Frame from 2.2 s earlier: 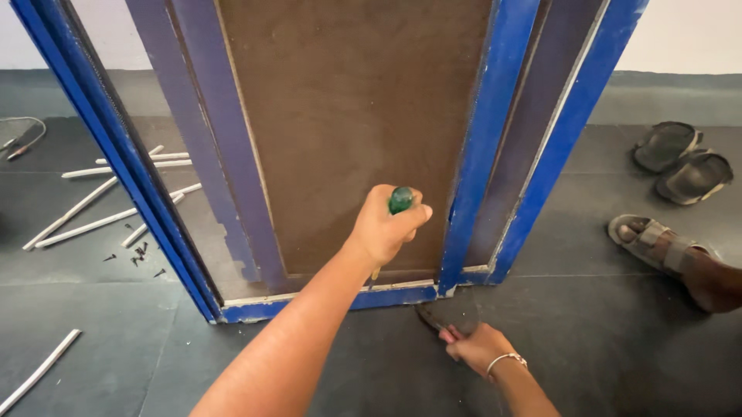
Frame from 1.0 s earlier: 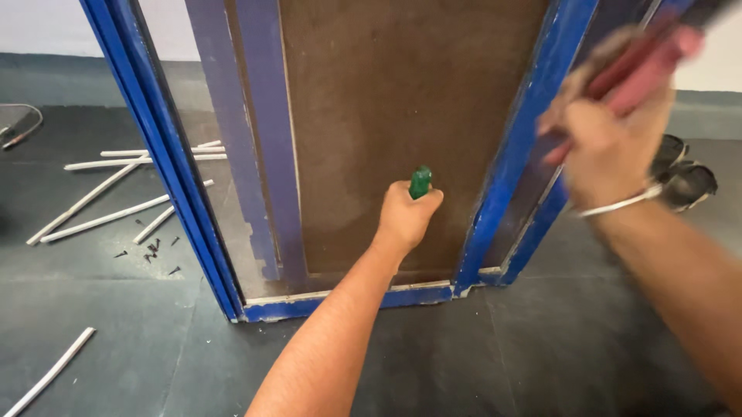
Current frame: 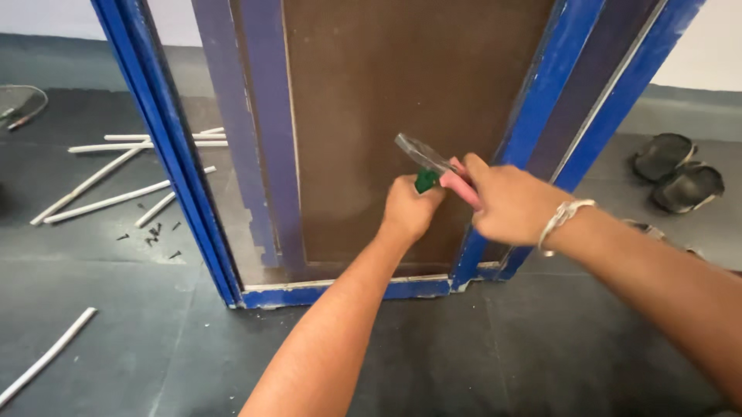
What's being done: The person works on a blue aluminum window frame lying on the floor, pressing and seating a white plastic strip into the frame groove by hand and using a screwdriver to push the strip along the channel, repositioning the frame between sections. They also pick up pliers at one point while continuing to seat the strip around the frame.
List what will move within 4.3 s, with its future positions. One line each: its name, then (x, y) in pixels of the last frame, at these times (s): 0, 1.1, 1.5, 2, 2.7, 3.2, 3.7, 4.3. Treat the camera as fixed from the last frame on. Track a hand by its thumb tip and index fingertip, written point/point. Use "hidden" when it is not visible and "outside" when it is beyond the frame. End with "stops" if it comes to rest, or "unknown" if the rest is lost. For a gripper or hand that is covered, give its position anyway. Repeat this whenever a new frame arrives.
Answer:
green-handled screwdriver with yellow shaft: (412, 215) (397, 265) (458, 324) (419, 361) (469, 318) (443, 364) (449, 359) (472, 311)
red-handled pliers: (448, 174) (526, 369) stops
left hand: (440, 189)/(436, 195) (343, 312)/(330, 271) (342, 314)/(331, 273) (335, 313)/(322, 275) (346, 298)/(330, 282) (348, 295)/(332, 285) (362, 289)/(351, 280) (370, 289)/(360, 279)
right hand: (487, 192)/(477, 156) (398, 237)/(394, 250) (511, 367)/(510, 359) (490, 357)/(493, 349) (536, 355)/(523, 324) (496, 353)/(498, 352) (500, 352)/(504, 342) (536, 345)/(512, 314)

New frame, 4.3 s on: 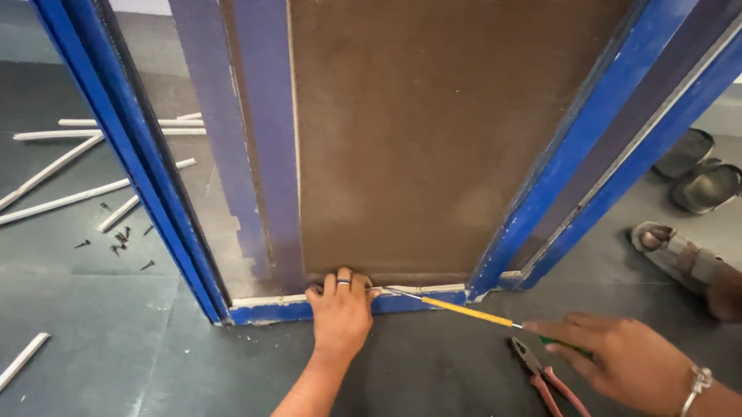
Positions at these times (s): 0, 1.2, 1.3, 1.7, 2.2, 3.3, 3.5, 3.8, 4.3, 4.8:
green-handled screwdriver with yellow shaft: (487, 317) (493, 304) (487, 304) (471, 346) (452, 307) outside (613, 215) (590, 205) (541, 225) (430, 339)
short bent white plastic strip: (380, 290) (380, 290) (380, 290) (382, 288) (377, 285) (424, 328) (474, 306) (553, 404) outside outside
left hand: (375, 292)/(364, 281) (383, 292)/(372, 285) (382, 292)/(371, 284) (373, 294)/(369, 284) (359, 298)/(361, 283) (380, 308)/(360, 298) (437, 288)/(418, 271) (506, 379)/(495, 354) (176, 316)/(122, 295) (235, 299)/(217, 280)
right hand: (560, 356)/(531, 321) (547, 323)/(526, 300) (543, 321)/(524, 302) (522, 374)/(510, 359) (489, 326)/(477, 308) (614, 275)/(606, 258) (548, 261)/(559, 245) (538, 261)/(542, 250) (535, 257)/(545, 246) (473, 350)/(470, 321)

